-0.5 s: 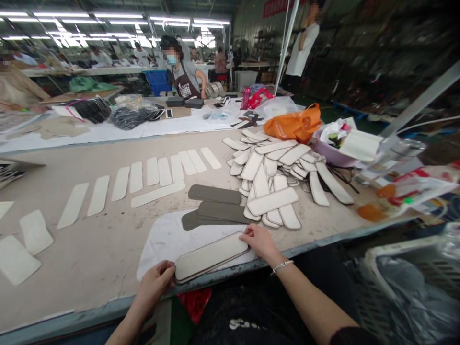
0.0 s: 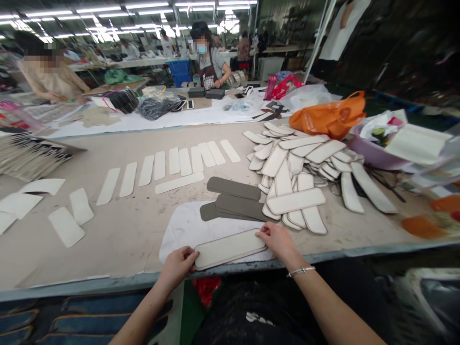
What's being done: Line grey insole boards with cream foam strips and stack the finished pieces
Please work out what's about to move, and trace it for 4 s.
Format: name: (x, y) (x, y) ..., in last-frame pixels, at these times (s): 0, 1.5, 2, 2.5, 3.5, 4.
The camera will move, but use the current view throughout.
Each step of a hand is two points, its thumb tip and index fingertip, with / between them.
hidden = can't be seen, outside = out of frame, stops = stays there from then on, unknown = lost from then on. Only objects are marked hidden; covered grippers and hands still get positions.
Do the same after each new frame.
left hand: (199, 251)/(196, 259) (195, 272)/(202, 263) (194, 270)/(202, 263) (195, 271)/(203, 265) (194, 271)/(202, 265) (192, 265)/(198, 253)
right hand: (259, 233)/(263, 235) (259, 234)/(262, 234) (259, 233)/(262, 233) (258, 235)/(262, 231) (214, 287)/(212, 250) unknown

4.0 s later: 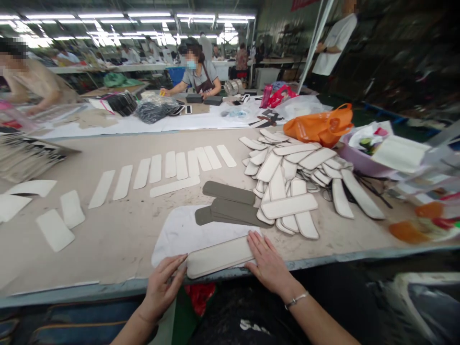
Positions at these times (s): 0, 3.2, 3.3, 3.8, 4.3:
cream foam strip: (55, 230) (182, 246) (197, 252) (224, 256) (232, 244)
left hand: (185, 270)/(190, 257) (135, 254)/(141, 242) (150, 253)/(155, 243) (184, 255)/(182, 261) (199, 239)/(193, 247)

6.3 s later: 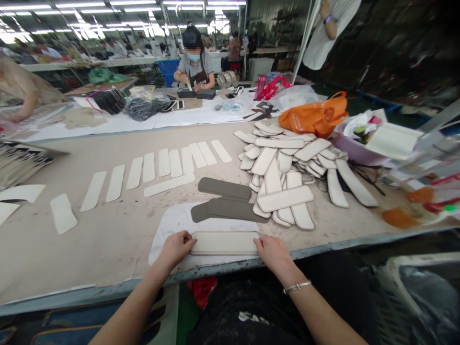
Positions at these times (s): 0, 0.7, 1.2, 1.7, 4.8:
cream foam strip: (225, 241) (225, 244) (224, 242) (226, 242) (272, 185)
foam-lined insole board: (285, 197) (285, 197) (285, 197) (285, 197) (295, 199)
right hand: (257, 239)/(260, 247) (257, 239)/(260, 247) (258, 238)/(260, 245) (259, 238)/(270, 240) (272, 217)/(272, 195)

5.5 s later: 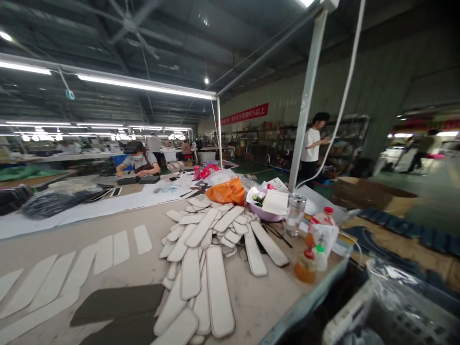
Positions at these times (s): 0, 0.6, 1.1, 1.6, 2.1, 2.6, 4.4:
grey insole board: (129, 333) (129, 333) (129, 333) (129, 333) outside outside outside
foam-lined insole board: outside outside outside (178, 245) (193, 231) stops

